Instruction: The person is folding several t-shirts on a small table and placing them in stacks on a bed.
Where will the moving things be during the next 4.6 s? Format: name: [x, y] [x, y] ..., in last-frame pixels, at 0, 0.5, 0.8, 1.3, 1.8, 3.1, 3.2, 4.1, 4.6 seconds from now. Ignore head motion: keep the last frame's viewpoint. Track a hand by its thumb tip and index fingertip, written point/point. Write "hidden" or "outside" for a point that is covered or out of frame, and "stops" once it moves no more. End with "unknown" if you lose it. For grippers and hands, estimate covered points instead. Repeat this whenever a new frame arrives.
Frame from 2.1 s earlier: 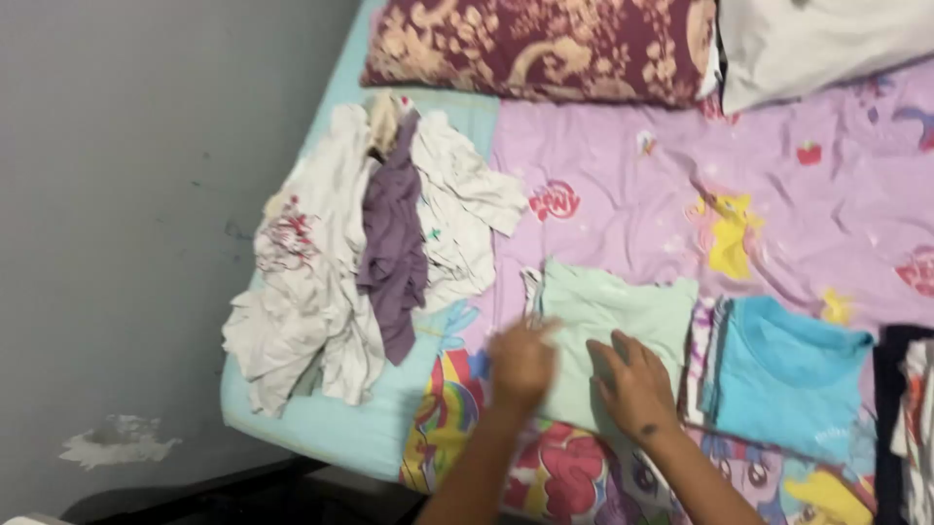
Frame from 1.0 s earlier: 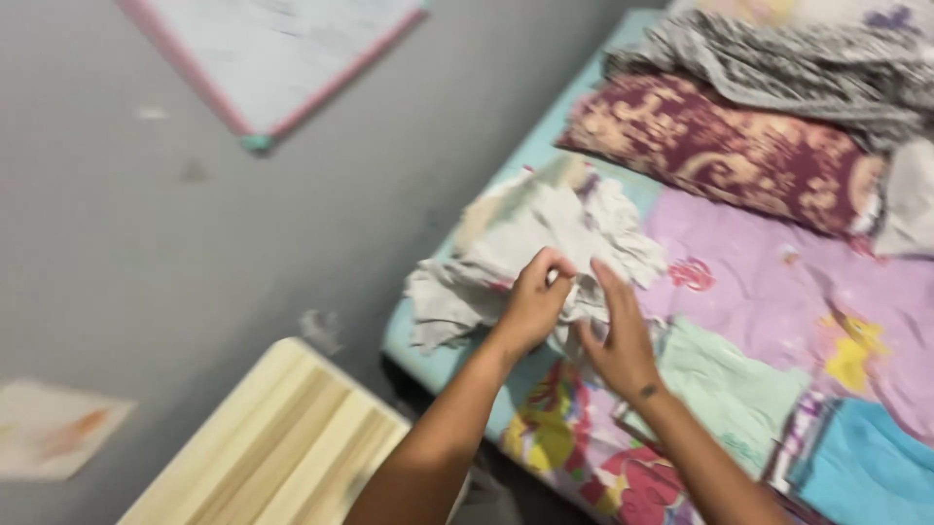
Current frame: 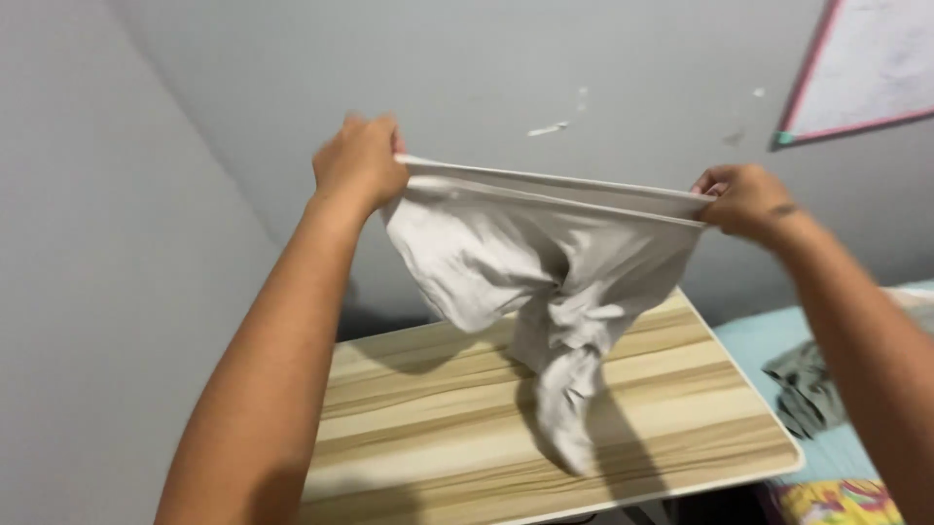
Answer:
white t-shirt with red cartoon mouse print: [547, 277] [478, 226] [479, 249] [499, 259] [479, 277] [451, 305] [447, 305] [471, 240] [460, 277]
left hand: [396, 150]/[399, 137] [294, 128]/[322, 131] [312, 158]/[347, 170] [320, 200]/[312, 179] [309, 230]/[309, 221] [243, 232]/[244, 232] [239, 225]/[237, 229] [272, 188]/[264, 193] [270, 222]/[294, 245]
right hand: [702, 215]/[698, 200] [626, 71]/[614, 72] [617, 48]/[613, 63] [597, 78]/[612, 91] [579, 125]/[580, 138] [556, 187]/[559, 195] [553, 197]/[560, 199] [587, 8]/[575, 33] [586, 79]/[589, 80]

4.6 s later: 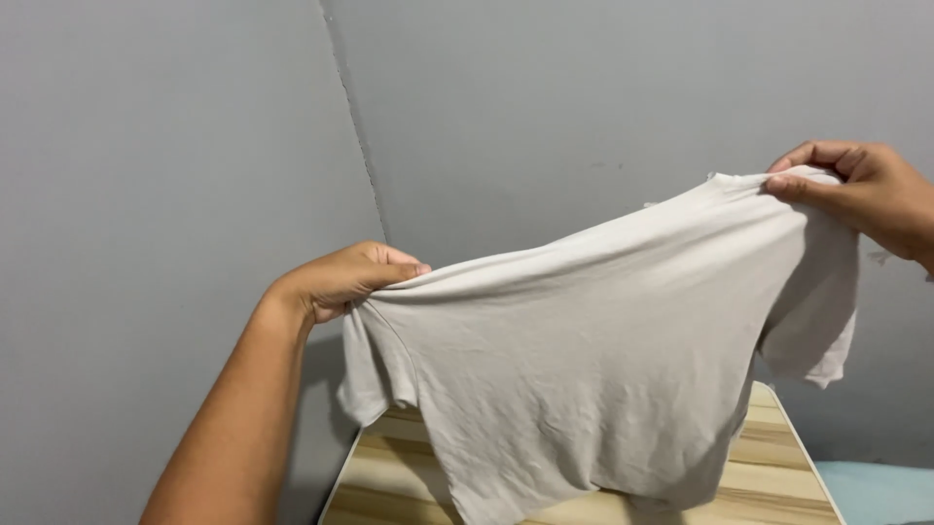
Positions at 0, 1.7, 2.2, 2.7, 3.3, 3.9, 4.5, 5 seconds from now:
white t-shirt with red cartoon mouse print: [591, 365] [603, 354] [637, 508] [608, 487] [582, 491] [596, 501] [605, 488] [613, 500]
left hand: [427, 266]/[437, 289] [504, 322]/[519, 329] outside/[485, 511] [510, 448]/[511, 431] [491, 400]/[487, 389] [534, 434]/[522, 407] outside outside

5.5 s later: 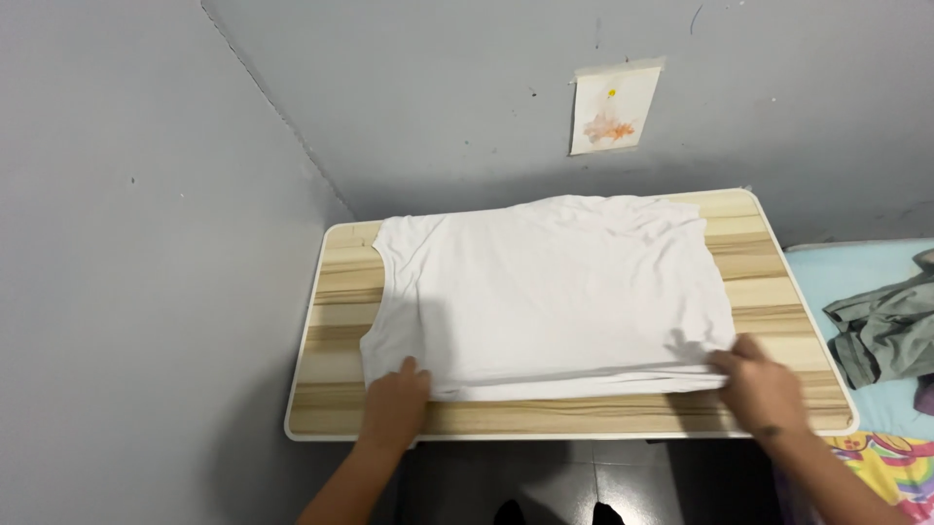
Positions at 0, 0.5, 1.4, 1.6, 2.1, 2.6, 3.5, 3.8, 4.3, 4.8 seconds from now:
white t-shirt with red cartoon mouse print: [552, 303] [550, 302] [546, 287] [549, 296] [542, 298] [539, 301] [539, 304] [542, 315] [527, 312] [519, 300]
left hand: [417, 390]/[418, 388] [333, 381]/[337, 374] [359, 332]/[361, 338] [358, 373]/[357, 370] [348, 370]/[349, 372] [334, 392]/[340, 388] [366, 315]/[369, 301] [370, 299]/[386, 289] [380, 281]/[373, 281] [353, 341]/[346, 325]
right hand: [724, 378]/[706, 364] [775, 369]/[778, 366] [724, 320]/[731, 329] [739, 340]/[743, 344] [729, 335]/[738, 346] [728, 345]/[737, 354] [569, 309]/[564, 303] [417, 321]/[396, 299] [425, 294]/[444, 284] [447, 367]/[429, 327]

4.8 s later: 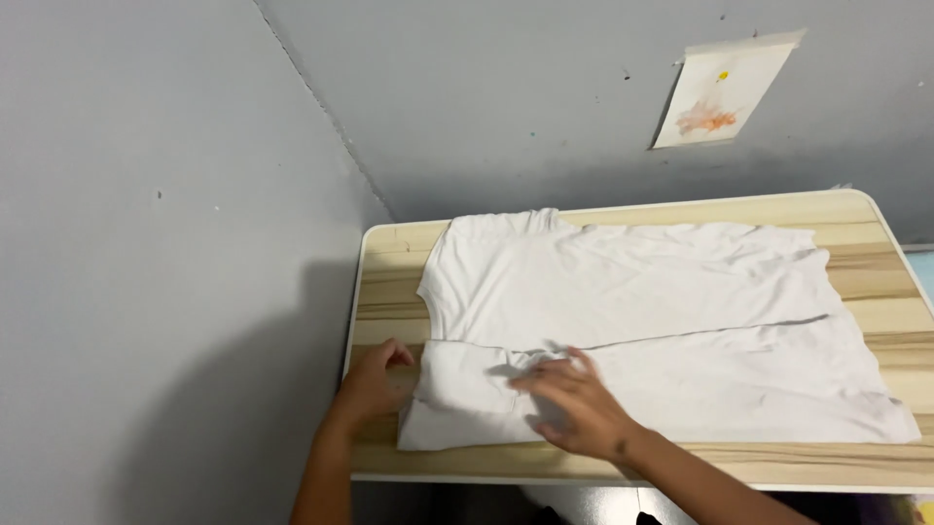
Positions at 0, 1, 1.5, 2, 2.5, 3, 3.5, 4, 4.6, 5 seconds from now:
white t-shirt with red cartoon mouse print: [635, 338] [635, 338] [625, 328] [621, 314] [660, 367] [680, 424] [653, 418] [650, 408] [667, 407] [633, 388]
left hand: [417, 382]/[409, 364] [454, 327]/[413, 309] [444, 230]/[415, 244] [429, 206]/[431, 206] [407, 308]/[417, 305] [422, 442]/[429, 446] [431, 339]/[413, 348] [398, 326]/[392, 332] [501, 398]/[491, 386] [494, 426]/[483, 398]
right hand: [534, 417]/[513, 372] [759, 329]/[784, 296] [731, 289]/[763, 255] [742, 255]/[754, 257] [792, 282]/[783, 269] [857, 392]/[859, 387] [787, 333]/[827, 331] [814, 318]/[826, 329] [519, 429]/[512, 400] [502, 393]/[526, 388]

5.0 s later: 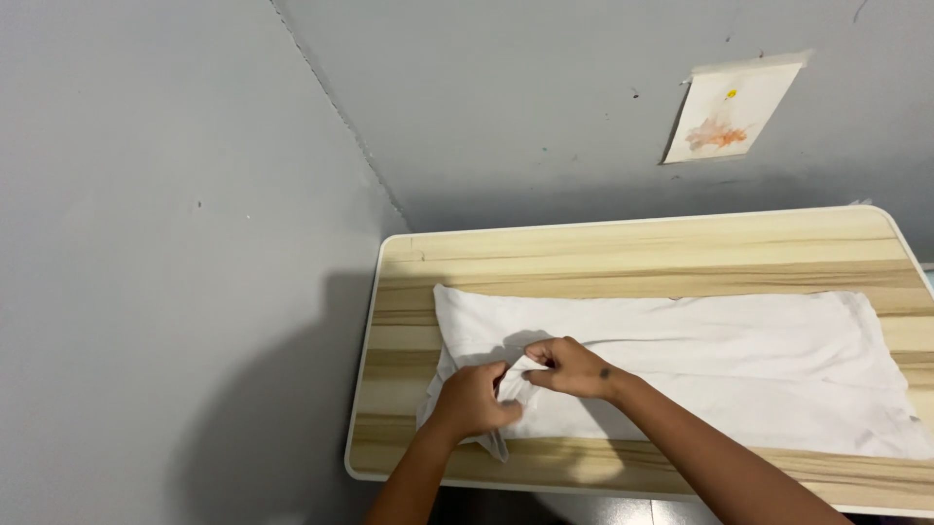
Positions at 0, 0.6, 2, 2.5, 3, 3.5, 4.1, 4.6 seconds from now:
white t-shirt with red cartoon mouse print: [664, 372] [664, 365] [648, 366] [653, 375] [607, 375] [587, 372] [576, 366] [587, 366]
left hand: [519, 408]/[508, 381] [474, 324]/[471, 339] [713, 356]/[706, 317] [832, 383]/[805, 337] [696, 356]/[724, 351] [698, 387]/[677, 355] [720, 346]/[702, 315] [799, 375]/[735, 339]
right hand: [527, 377]/[551, 373] [550, 319]/[557, 323] [867, 360]/[919, 368] [895, 358]/[855, 351] [785, 306]/[766, 291] [730, 312]/[735, 287] [739, 305]/[755, 300] [721, 317]/[717, 313]

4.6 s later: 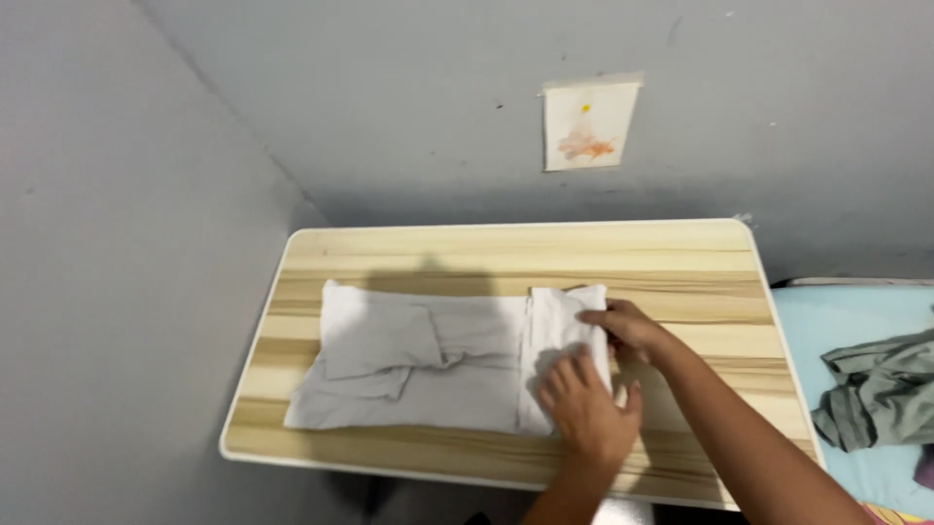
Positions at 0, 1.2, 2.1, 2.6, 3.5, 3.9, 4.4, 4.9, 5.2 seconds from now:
white t-shirt with red cartoon mouse print: [460, 362] [400, 358] [394, 348] [399, 328] [475, 361] [469, 369] [467, 380] [459, 371] [464, 377]
left hand: [625, 376]/[573, 339] [328, 391]/[332, 387] [350, 324]/[332, 302] [349, 315]/[393, 311] [418, 346]/[405, 332] [413, 336]/[399, 334] [389, 322]/[393, 329] [385, 298]/[395, 314] [392, 299]/[404, 305]
right hand: [580, 317]/[587, 314] [342, 284]/[360, 270] [459, 321]/[490, 295] [404, 364]/[402, 344] [537, 336]/[554, 329] [524, 317]/[539, 324] [532, 306]/[519, 318] [516, 285]/[495, 292] [512, 276]/[529, 282]

